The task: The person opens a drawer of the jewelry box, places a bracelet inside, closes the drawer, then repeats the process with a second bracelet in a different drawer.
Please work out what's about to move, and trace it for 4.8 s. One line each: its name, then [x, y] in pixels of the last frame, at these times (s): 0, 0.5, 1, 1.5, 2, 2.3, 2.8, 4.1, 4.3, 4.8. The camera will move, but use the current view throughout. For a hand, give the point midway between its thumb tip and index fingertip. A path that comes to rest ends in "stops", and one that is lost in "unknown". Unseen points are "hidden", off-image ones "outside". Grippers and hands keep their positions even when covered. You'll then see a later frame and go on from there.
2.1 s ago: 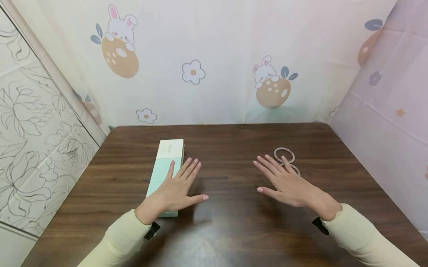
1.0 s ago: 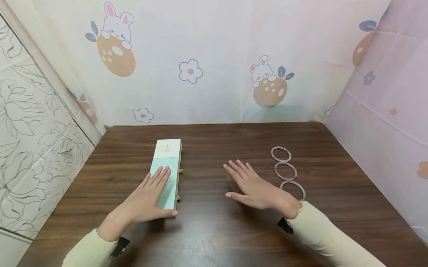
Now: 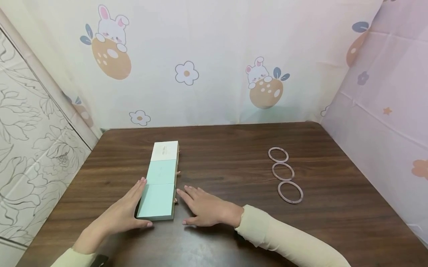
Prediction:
light blue jewelry box: [156, 202] [156, 201] [155, 202] [158, 204] [163, 205] [169, 202] [187, 192] [214, 178] stops
left hand: [155, 204] [154, 205] [154, 206] [157, 208] [162, 209] [167, 206] [184, 194] [212, 179] stops
right hand: [185, 206] [174, 209] [173, 207] [175, 208] [181, 209] [188, 205] [205, 196] [229, 181] stops

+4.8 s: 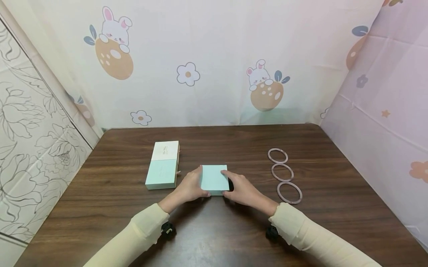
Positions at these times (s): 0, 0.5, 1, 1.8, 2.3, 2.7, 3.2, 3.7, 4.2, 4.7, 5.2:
right hand: [229, 183] [230, 182] [236, 179] [236, 179] [239, 178] [242, 178] [245, 178] [249, 178] [254, 178] [256, 178] [258, 179]

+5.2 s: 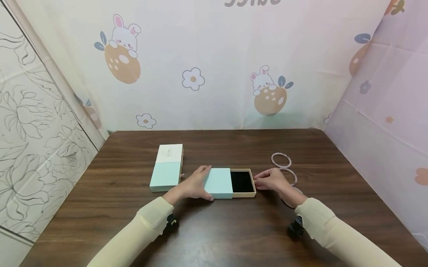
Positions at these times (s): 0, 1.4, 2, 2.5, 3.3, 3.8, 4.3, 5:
pale pink bangle bracelet: [293, 197] [293, 197] [292, 196] [294, 195] [286, 195] [275, 187] [260, 181] [248, 179]

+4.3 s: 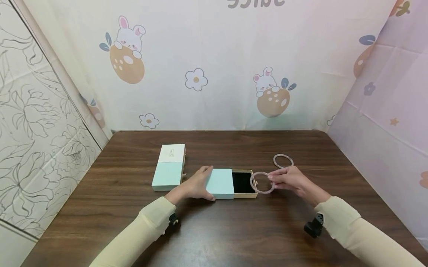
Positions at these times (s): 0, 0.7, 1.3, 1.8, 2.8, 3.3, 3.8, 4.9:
pale pink bangle bracelet: [262, 182] [249, 180] [243, 180] [243, 180] [241, 181] stops
right hand: [275, 179] [262, 175] [255, 175] [255, 176] [254, 179] [263, 173] [264, 181] [261, 182]

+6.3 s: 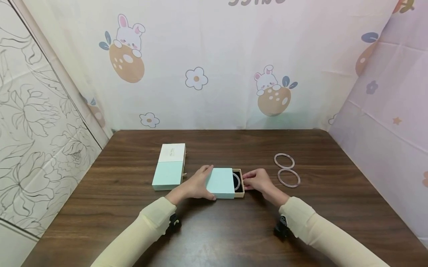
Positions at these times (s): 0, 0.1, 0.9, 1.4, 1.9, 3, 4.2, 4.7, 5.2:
light blue jewelry box: [220, 182] [220, 182] [220, 183] [220, 183] [219, 183] [228, 168] [228, 154] stops
left hand: [221, 182] [221, 182] [221, 181] [218, 182] [215, 186] [225, 170] [226, 155] [225, 153] [215, 158]
right hand: [249, 182] [248, 182] [239, 182] [240, 184] [239, 189] [246, 174] [244, 157] [245, 157] [247, 169]

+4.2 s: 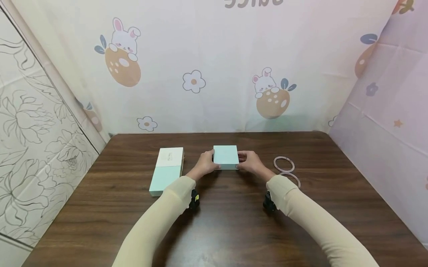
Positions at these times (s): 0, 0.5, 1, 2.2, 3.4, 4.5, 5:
mint green jewelry box: [165, 179] [165, 179] [165, 179] [165, 181] [171, 182] [211, 187] [223, 191]
left hand: [225, 158] [223, 157] [213, 162] [162, 184] [170, 185] [206, 190] [218, 193]
right hand: [243, 160] [244, 161] [246, 173] [187, 185] [189, 188] [230, 193] [243, 196]

